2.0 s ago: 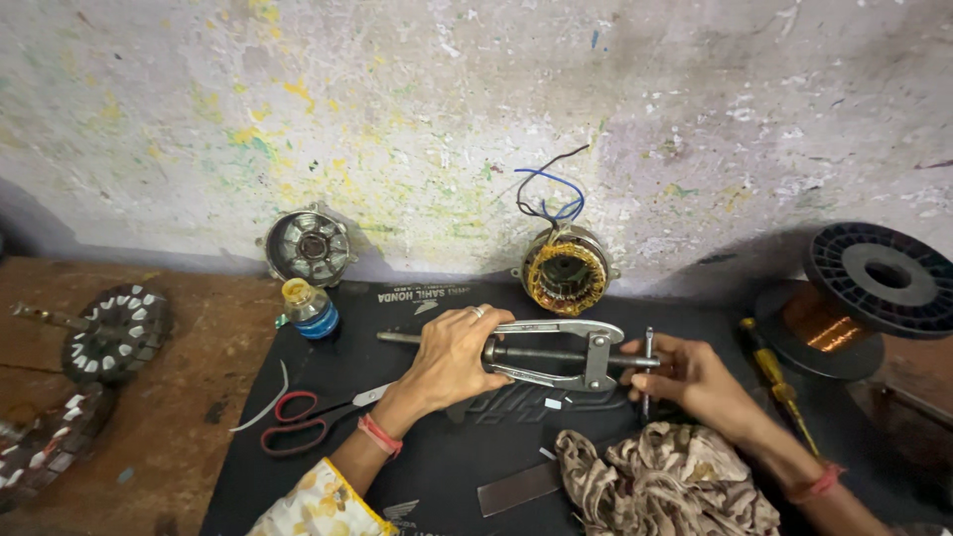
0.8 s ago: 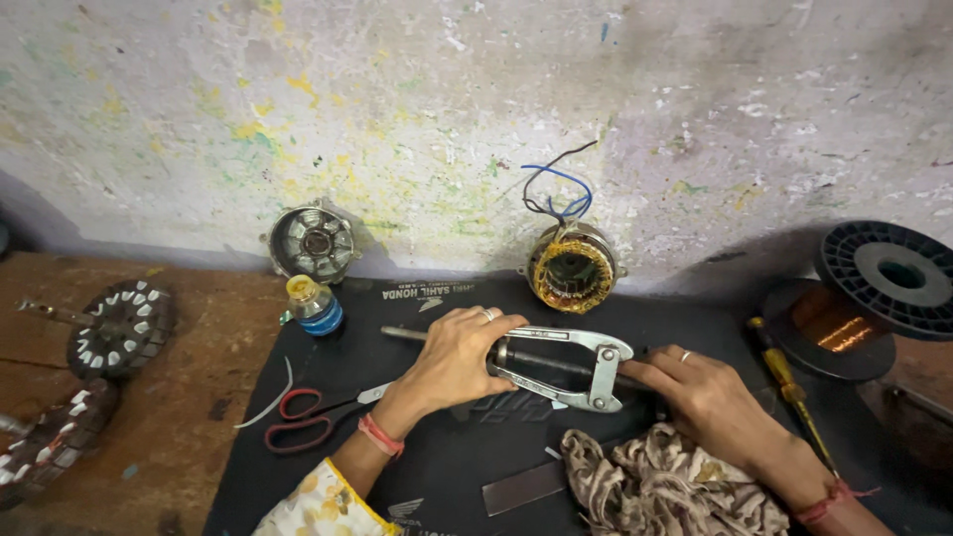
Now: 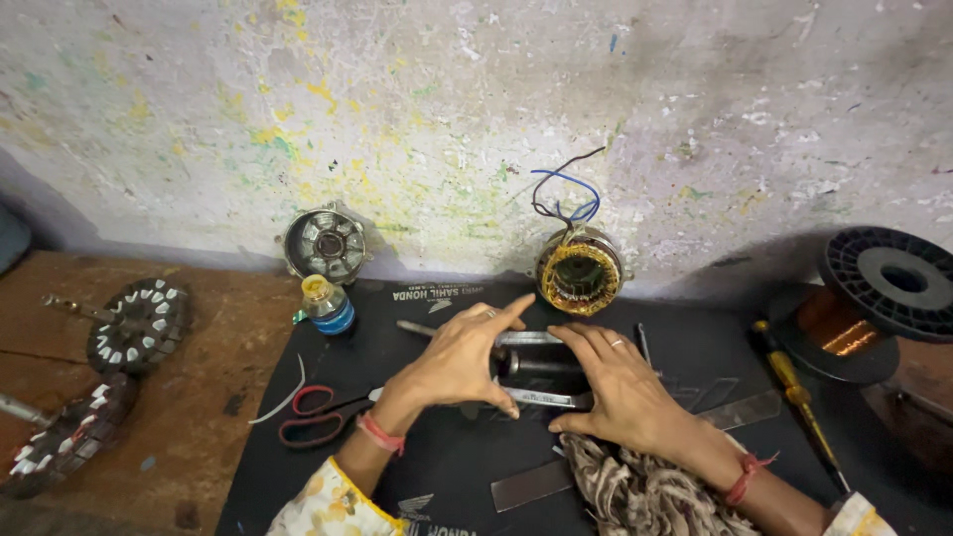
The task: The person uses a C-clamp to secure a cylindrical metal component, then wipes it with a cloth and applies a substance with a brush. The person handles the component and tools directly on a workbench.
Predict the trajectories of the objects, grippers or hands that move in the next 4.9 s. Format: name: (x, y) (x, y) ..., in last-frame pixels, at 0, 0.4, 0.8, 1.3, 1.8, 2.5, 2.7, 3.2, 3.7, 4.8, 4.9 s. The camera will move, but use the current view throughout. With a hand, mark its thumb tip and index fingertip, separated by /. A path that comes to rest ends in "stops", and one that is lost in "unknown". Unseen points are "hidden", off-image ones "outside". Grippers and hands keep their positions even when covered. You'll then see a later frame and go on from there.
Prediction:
silver two-jaw bearing puller clamp: (560, 371) (565, 372) (565, 375) (563, 376) (572, 381) (576, 379) (582, 381) (668, 379) (699, 380) (761, 342) (761, 342)
cylindrical motor rotor with shaft: (429, 332) (466, 347) (468, 346) (470, 347) (472, 345) (480, 342) stops
small round metal ball bearing: (511, 362) (507, 362) (513, 367) (515, 366) (526, 367) (527, 364) (526, 364) (526, 356) (566, 365) (621, 371) (619, 373)
stained beige patterned cloth: (655, 491) (655, 491) (655, 491) (655, 491) (655, 491) (655, 491) (655, 491) (655, 491) (655, 491) (686, 421) (661, 416)
left hand: (512, 413)/(528, 296) (466, 390)/(491, 312) (468, 383)/(490, 324) (470, 382)/(491, 330) (481, 395)/(501, 316) (524, 387)/(537, 305) (522, 385)/(532, 308) (528, 376)/(541, 313) (571, 390)/(573, 322) (612, 384)/(621, 353) (618, 389)/(625, 359)
right hand: (555, 431)/(551, 323) (558, 427)/(560, 323) (563, 428)/(567, 323) (558, 438)/(565, 335) (589, 358)/(598, 349) (591, 354)/(596, 350) (601, 358)/(600, 348) (667, 350)/(663, 346) (671, 330)/(680, 317) (681, 363)/(675, 350) (658, 366)/(657, 340)

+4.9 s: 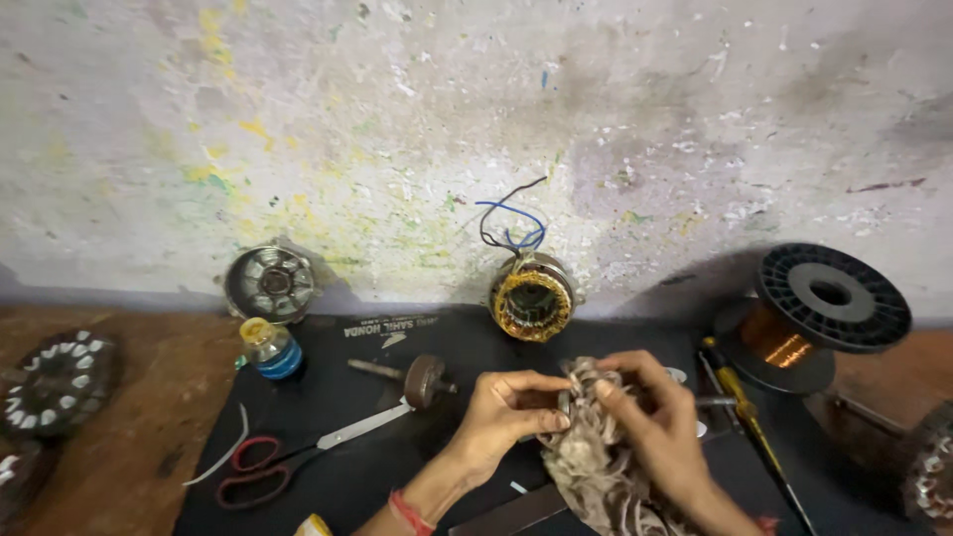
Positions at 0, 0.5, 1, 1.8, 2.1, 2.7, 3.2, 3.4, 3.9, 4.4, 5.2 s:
small round metal ball bearing: (564, 404) (562, 398) (535, 359) (564, 396) (540, 370) (533, 380) (539, 389) (542, 392) (549, 404) stops
stained beige patterned cloth: (599, 451) (591, 448) (599, 456) (601, 473) (594, 489) (607, 480) (639, 429) (639, 433) (634, 435) (610, 468) (627, 432)
left hand: (563, 421)/(571, 389) (561, 411)/(560, 386) (522, 366)/(537, 345) (564, 419)/(559, 378) (552, 395)/(540, 347) (545, 398)/(530, 344) (551, 405)/(538, 353) (554, 407)/(543, 353) (555, 422)/(554, 351) (558, 445)/(583, 368) (564, 423)/(540, 344)
right hand: (601, 395)/(600, 368) (570, 426)/(572, 391) (613, 434)/(589, 419) (566, 425)/(579, 393) (580, 449)/(572, 413) (595, 419)/(600, 408) (682, 341)/(694, 327) (628, 423)/(660, 396) (641, 390)/(622, 392) (564, 434)/(563, 414) (647, 353)/(649, 355)

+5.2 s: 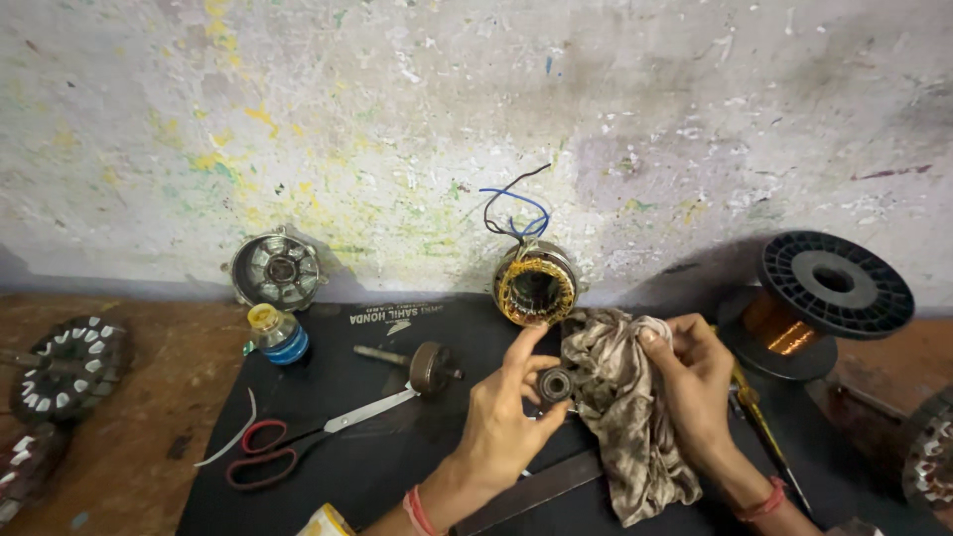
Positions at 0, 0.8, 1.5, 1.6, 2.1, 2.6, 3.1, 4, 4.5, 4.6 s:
stained beige patterned cloth: (625, 409) (608, 443) (614, 418) (615, 417) (598, 436) (601, 431) (596, 426) (611, 414) (592, 436) (592, 436)
left hand: (564, 402)/(539, 325) (553, 417)/(579, 351) (558, 395)/(539, 329) (554, 393)/(534, 328) (559, 412)/(585, 368) (575, 417)/(557, 349) (562, 405)/(547, 334) (557, 388)/(541, 333) (557, 401)/(580, 366) (562, 403)/(575, 362)
right hand: (645, 334)/(648, 336) (553, 402)/(570, 382) (618, 348)/(604, 337) (626, 344)/(613, 339) (566, 405)/(566, 378) (587, 382)/(581, 371) (583, 383)/(578, 354) (623, 340)/(605, 343) (567, 399)/(567, 371) (567, 399)/(567, 373)

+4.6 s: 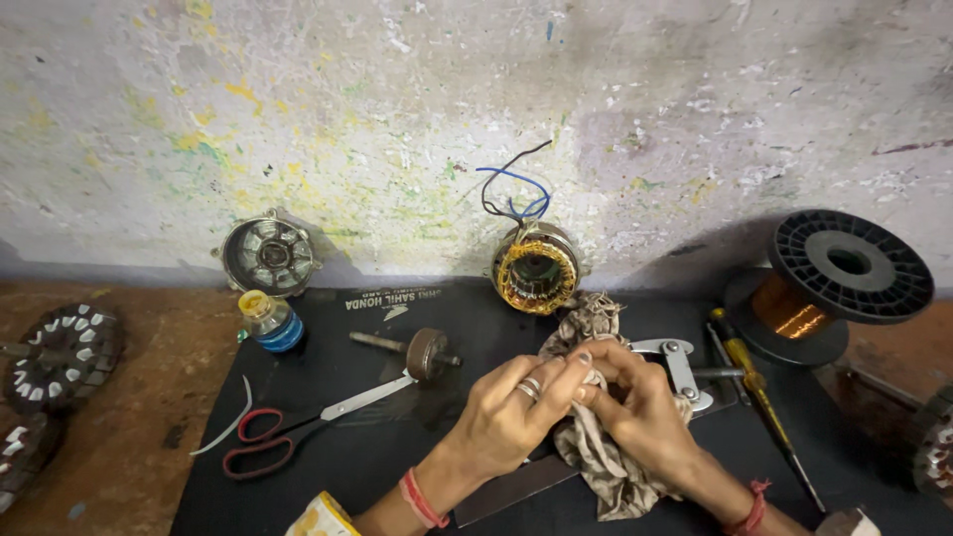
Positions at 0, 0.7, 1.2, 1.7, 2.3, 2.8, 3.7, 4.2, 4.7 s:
small round metal ball bearing: (565, 371) (574, 376) (568, 377) (569, 384) (569, 382) (567, 381) (554, 376) (550, 355) (559, 363)
stained beige patterned cloth: (599, 432) (631, 387) (628, 404) (676, 355) (652, 380) (646, 380) (599, 419) (620, 405) (608, 412)
left hand: (568, 397)/(582, 356) (582, 401)/(558, 327) (582, 399)/(552, 322) (580, 408)/(557, 325) (579, 407)/(559, 329) (577, 405)/(557, 326) (563, 394)/(535, 307) (557, 373)/(534, 311) (558, 384)/(560, 327)
right hand: (572, 390)/(572, 363) (705, 282)/(637, 273) (617, 360)/(644, 319) (750, 280)/(748, 263) (648, 374)/(639, 360) (677, 323)/(692, 303) (570, 401)/(559, 378) (625, 349)/(624, 336) (598, 372)/(596, 353)

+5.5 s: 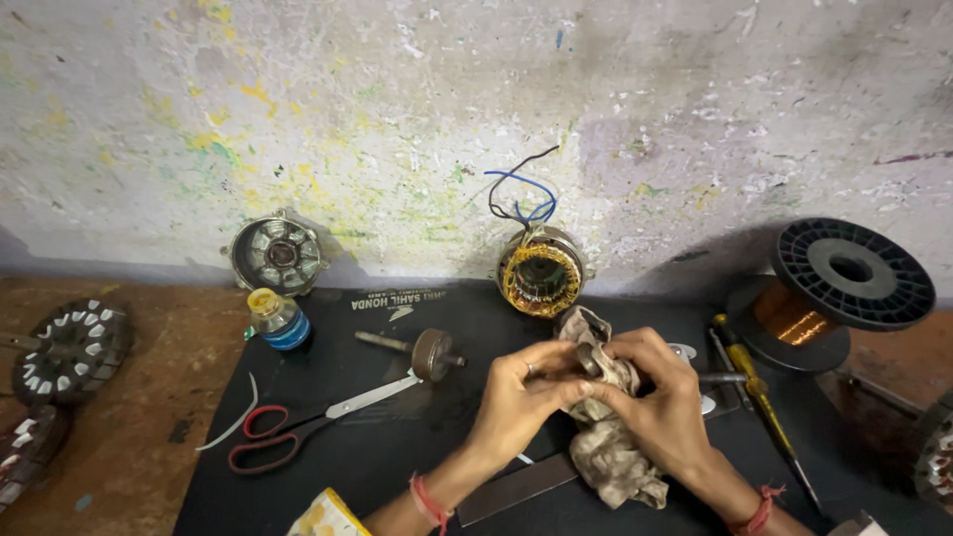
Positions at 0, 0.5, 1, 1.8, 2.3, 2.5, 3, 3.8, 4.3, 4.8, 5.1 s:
small round metal ball bearing: (588, 362) (567, 354) (570, 364) (566, 366) (572, 371) (571, 373) (572, 379) (576, 380) (583, 366) (576, 373) (576, 379)
left hand: (585, 386)/(580, 349) (566, 369)/(570, 339) (569, 376)/(573, 351) (564, 374)/(572, 361) (569, 380)/(577, 366) (571, 386)/(574, 363) (577, 391)/(576, 364) (584, 404)/(572, 349) (569, 378)/(570, 356) (564, 376)/(559, 366) (565, 379)/(560, 363)
right hand: (586, 390)/(603, 355) (600, 370)/(604, 347) (591, 380)/(585, 364) (588, 398)/(588, 369) (593, 386)/(589, 370) (587, 389)/(588, 368) (590, 383)/(608, 377) (589, 380)/(619, 379) (595, 370)/(613, 367) (593, 388)/(593, 350) (574, 403)/(577, 341)

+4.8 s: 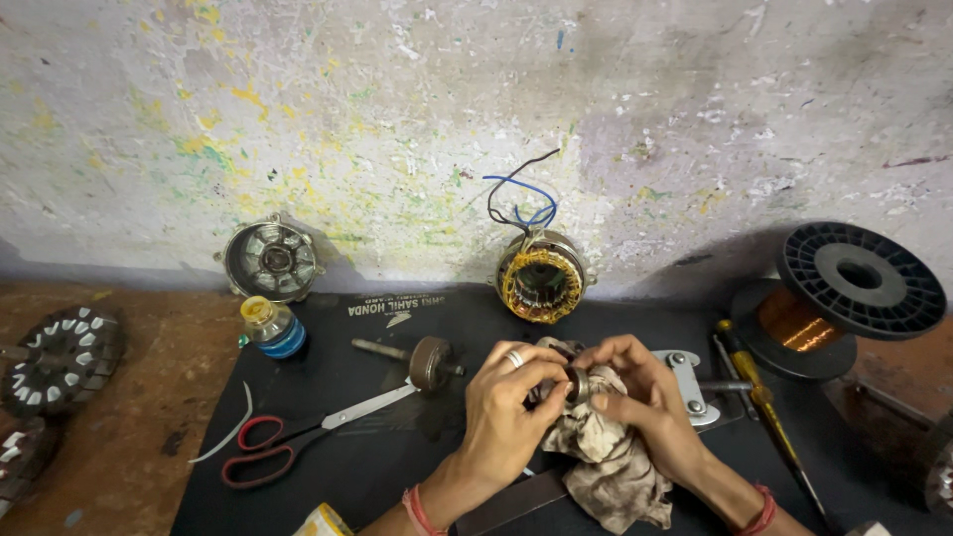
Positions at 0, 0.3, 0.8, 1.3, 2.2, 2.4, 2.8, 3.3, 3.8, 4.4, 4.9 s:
small round metal ball bearing: (576, 384) (577, 390) (586, 386) (581, 379) (575, 381) (571, 370) (551, 365) (548, 375) (554, 385) (558, 377) (534, 346)
stained beige patterned cloth: (606, 442) (607, 447) (600, 445) (577, 441) (574, 448) (573, 448) (571, 453) (572, 455) (570, 459) (569, 455) (565, 438)
left hand: (564, 388)/(559, 377) (565, 391)/(560, 375) (592, 411)/(584, 358) (561, 395)/(558, 364) (558, 393)/(560, 366) (567, 397)/(557, 350) (569, 391)/(553, 342) (562, 400)/(555, 351) (564, 405)/(563, 360) (570, 401)/(572, 356) (545, 367)/(539, 323)
right hand: (595, 400)/(594, 360) (575, 415)/(578, 350) (581, 413)/(581, 369) (592, 398)/(587, 366) (588, 386)/(587, 377) (578, 362)/(581, 356) (566, 354)/(569, 356) (561, 395)/(573, 370) (566, 382)/(582, 400) (582, 369)/(605, 403) (564, 379)/(567, 340)

